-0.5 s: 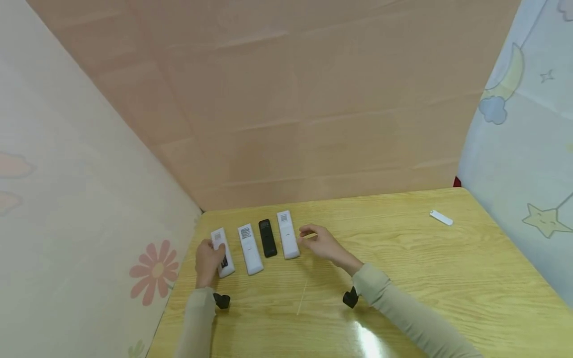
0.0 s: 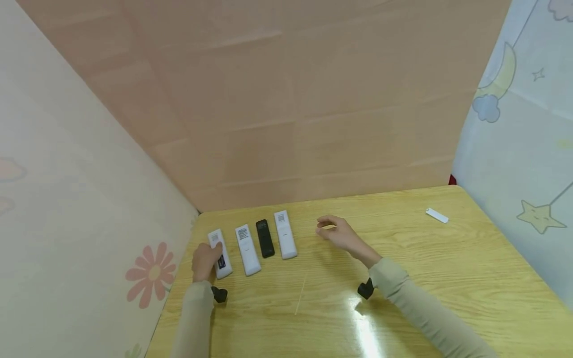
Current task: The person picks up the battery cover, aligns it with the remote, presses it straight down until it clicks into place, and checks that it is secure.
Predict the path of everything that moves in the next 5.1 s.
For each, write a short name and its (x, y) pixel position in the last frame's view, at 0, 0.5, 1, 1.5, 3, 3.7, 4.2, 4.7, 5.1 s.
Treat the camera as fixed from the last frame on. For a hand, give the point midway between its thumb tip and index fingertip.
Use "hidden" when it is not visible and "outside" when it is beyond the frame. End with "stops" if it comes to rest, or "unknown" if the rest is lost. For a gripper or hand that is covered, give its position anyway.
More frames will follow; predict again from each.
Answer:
white remote with QR code: (220, 253) (220, 253) (222, 252) (222, 251) (226, 246) (233, 243) (239, 240) (241, 240) (245, 239)
left hand: (218, 254) (218, 252) (218, 250) (218, 250) (220, 241) (228, 235) (234, 233) (237, 232) (240, 231)
right hand: (321, 227) (344, 215) (364, 206) (379, 201) (417, 206) (431, 207) (437, 214) stops

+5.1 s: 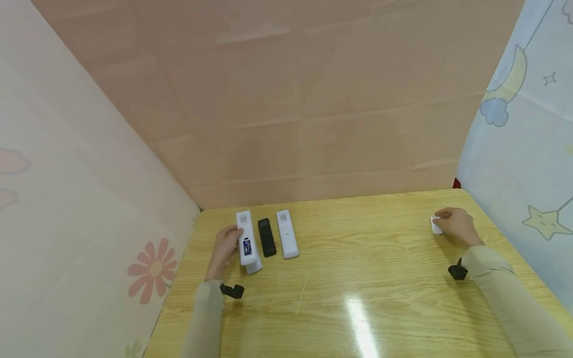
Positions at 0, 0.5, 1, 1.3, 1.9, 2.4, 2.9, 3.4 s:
white remote with QR code: (246, 238) (252, 237) (258, 236) (261, 235) (267, 232) (278, 232) (287, 230) (294, 228)
white battery cover: (436, 225) (431, 224) (418, 218) (412, 218) (398, 214) (393, 215) (390, 214) (384, 215)
left hand: (242, 229) (247, 229) (254, 229) (256, 227) (264, 223) (274, 221) (283, 220) (291, 218)
right hand: (444, 219) (442, 217) (428, 210) (422, 209) (409, 206) (402, 208) (399, 207) (391, 207)

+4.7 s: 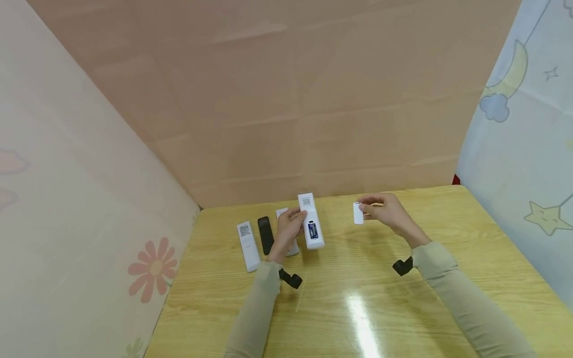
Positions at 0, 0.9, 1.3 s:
white remote with QR code: (311, 221) (322, 219) (326, 218)
white battery cover: (358, 213) (350, 213) (344, 217)
left hand: (308, 210) (319, 209) (324, 208)
right hand: (365, 206) (356, 206) (350, 210)

